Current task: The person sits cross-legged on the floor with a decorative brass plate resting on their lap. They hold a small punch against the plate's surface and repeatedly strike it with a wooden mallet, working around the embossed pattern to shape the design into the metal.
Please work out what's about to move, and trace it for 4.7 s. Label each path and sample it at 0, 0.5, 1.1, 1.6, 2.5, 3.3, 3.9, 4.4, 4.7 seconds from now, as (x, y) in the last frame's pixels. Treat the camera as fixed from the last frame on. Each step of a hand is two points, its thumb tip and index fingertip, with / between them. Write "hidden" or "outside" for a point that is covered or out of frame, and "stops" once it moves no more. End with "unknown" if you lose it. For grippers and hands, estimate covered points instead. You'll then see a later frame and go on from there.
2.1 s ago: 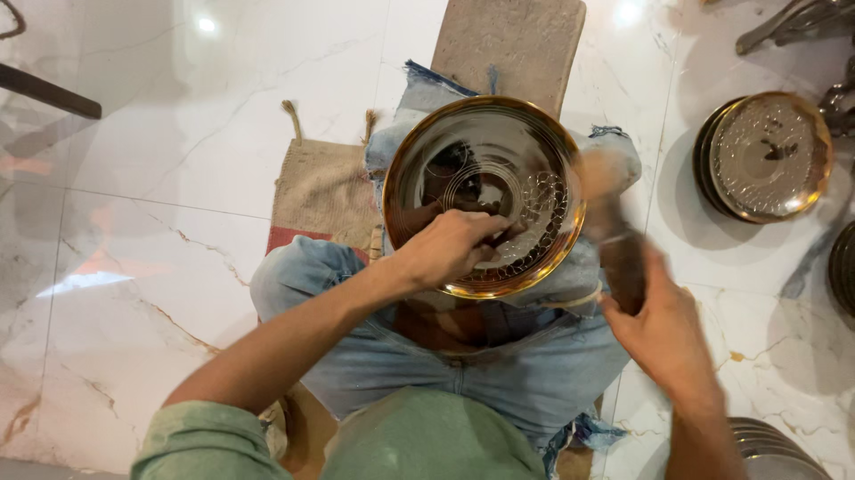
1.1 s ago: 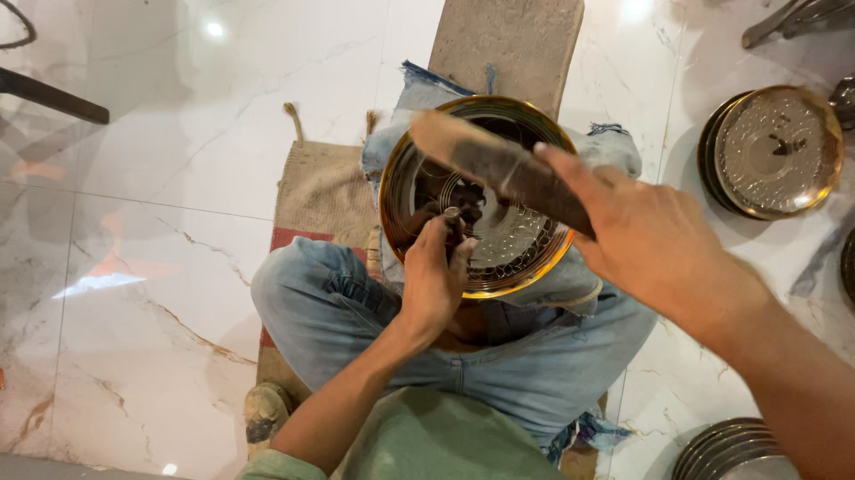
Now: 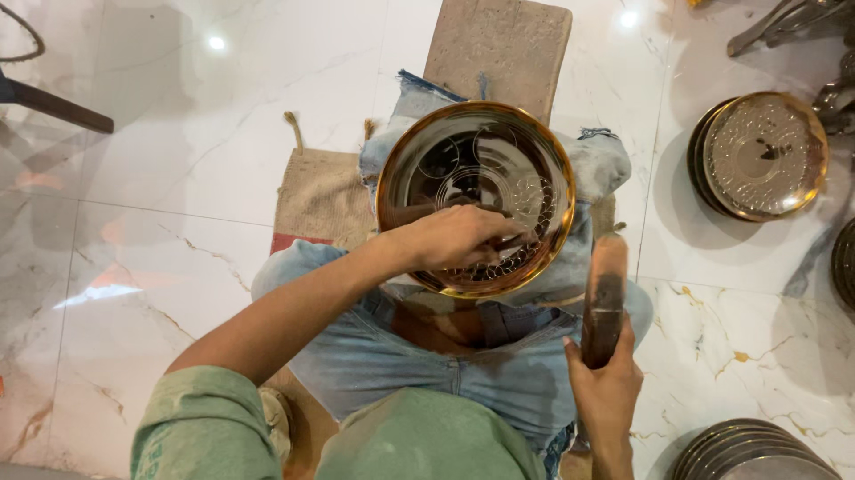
wooden mallet: (604, 309) (612, 285) (615, 229) (614, 210) (638, 259) (611, 300) (576, 206) (657, 225) (628, 217)
small metal punch: (514, 240) (506, 230) (435, 237) (433, 239) (509, 232) (525, 245) (454, 219) (436, 230) (439, 244)
left hand: (493, 261)/(527, 233) (496, 257)/(524, 227) (456, 242)/(442, 231) (460, 240)/(439, 232) (501, 256)/(509, 229) (500, 258)/(540, 240) (467, 233)/(455, 220) (461, 233)/(444, 232) (461, 234)/(444, 224)
right hand: (567, 340)/(623, 308) (603, 293)/(618, 245) (599, 226)/(528, 175) (567, 208)/(484, 164) (617, 290)/(653, 235) (587, 317)/(644, 281) (584, 225)/(537, 146) (599, 208)/(534, 159) (571, 211)/(482, 174)

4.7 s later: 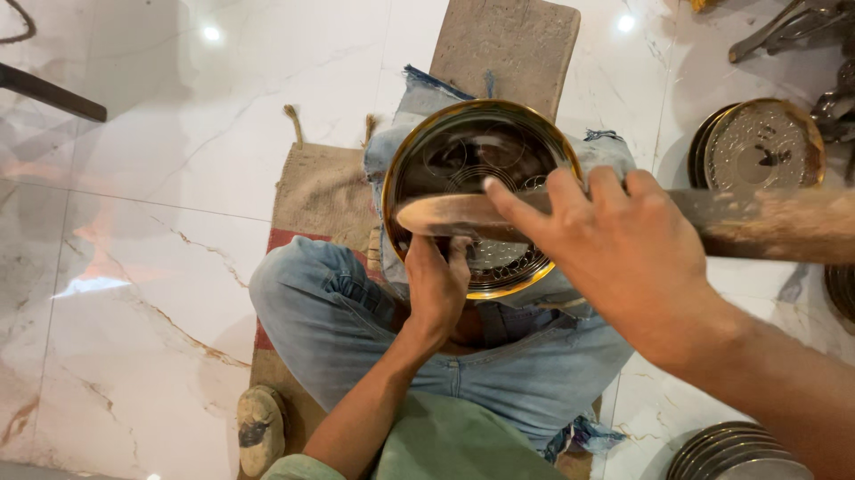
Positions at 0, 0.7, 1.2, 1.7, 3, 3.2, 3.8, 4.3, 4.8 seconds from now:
wooden mallet: (635, 220) (614, 221) (649, 280) (591, 316) (644, 257) (604, 256) (635, 233) (698, 196) (641, 230)
small metal punch: (441, 243) (493, 207) (516, 222) (526, 257) (470, 208) (449, 214) (435, 216) (493, 209) (505, 218)
left hand: (463, 233)/(446, 223) (496, 236)/(494, 211) (497, 243)/(522, 211) (507, 269)/(543, 264) (480, 224)/(475, 202) (450, 219)/(454, 204) (460, 228)/(440, 207) (500, 238)/(499, 193) (503, 243)/(510, 212)
right hand: (577, 212)/(489, 173) (619, 249)/(625, 181) (595, 308)/(665, 256) (565, 346)/(603, 318) (626, 267)/(577, 193) (597, 288)/(577, 206) (586, 254)/(657, 213) (633, 252)/(722, 203) (626, 265)/(650, 192)

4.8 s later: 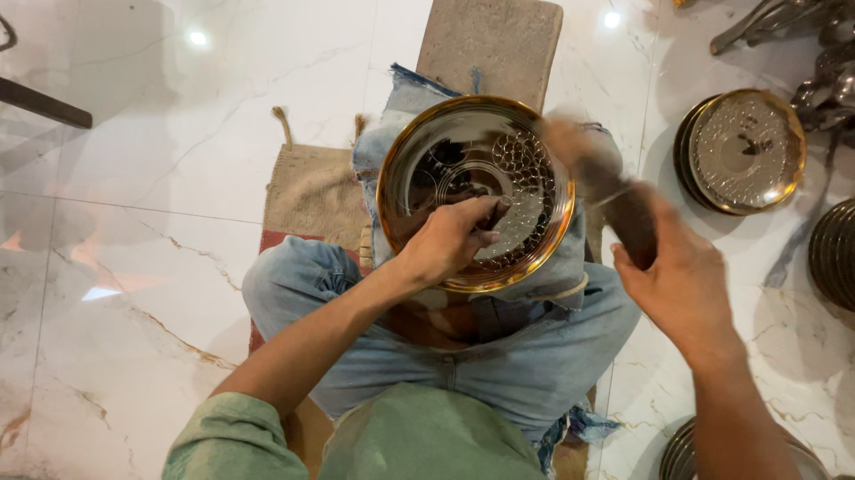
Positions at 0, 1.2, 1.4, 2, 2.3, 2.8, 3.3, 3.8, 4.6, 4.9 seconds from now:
wooden mallet: (628, 220) (595, 299) (603, 286) (633, 319) (602, 310) (673, 240) (624, 321) (634, 253) (695, 221) (656, 240)
small metal punch: (496, 213) (511, 242) (515, 249) (448, 200) (509, 190) (533, 207) (543, 248) (520, 209) (517, 206) (525, 210)
left hand: (494, 238)/(500, 207) (498, 267)/(526, 237) (497, 270)/(522, 244) (470, 220)/(466, 176) (510, 215)/(524, 172) (514, 229)/(540, 196) (512, 257)/(550, 247) (505, 230)/(527, 200) (509, 227)/(520, 190) (509, 235)/(534, 203)
right hand: (615, 256)/(635, 183) (583, 320)/(619, 273) (574, 329)/(612, 283) (574, 325)/(618, 314) (561, 329)/(609, 297) (616, 273)/(674, 222) (575, 338)/(625, 310) (611, 277)/(660, 221) (590, 244)/(640, 207) (624, 270)/(674, 204)

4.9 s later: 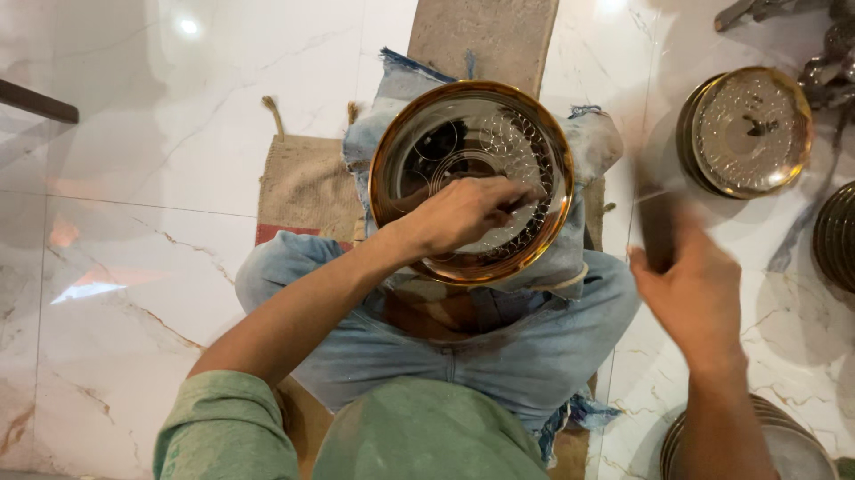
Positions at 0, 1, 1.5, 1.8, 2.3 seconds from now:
wooden mallet: (657, 227) (610, 225) (650, 248) (633, 194) (629, 254)
small metal punch: (524, 199) (500, 195) (464, 201) (493, 193) (518, 205)
left hand: (508, 224)/(532, 191) (494, 218)/(504, 187) (478, 213)/(465, 198) (500, 214)/(498, 172) (504, 232)/(525, 202)
right hand: (625, 257)/(676, 189) (620, 258)/(627, 186) (632, 243)/(579, 172) (562, 239)/(611, 187) (626, 284)/(633, 223)

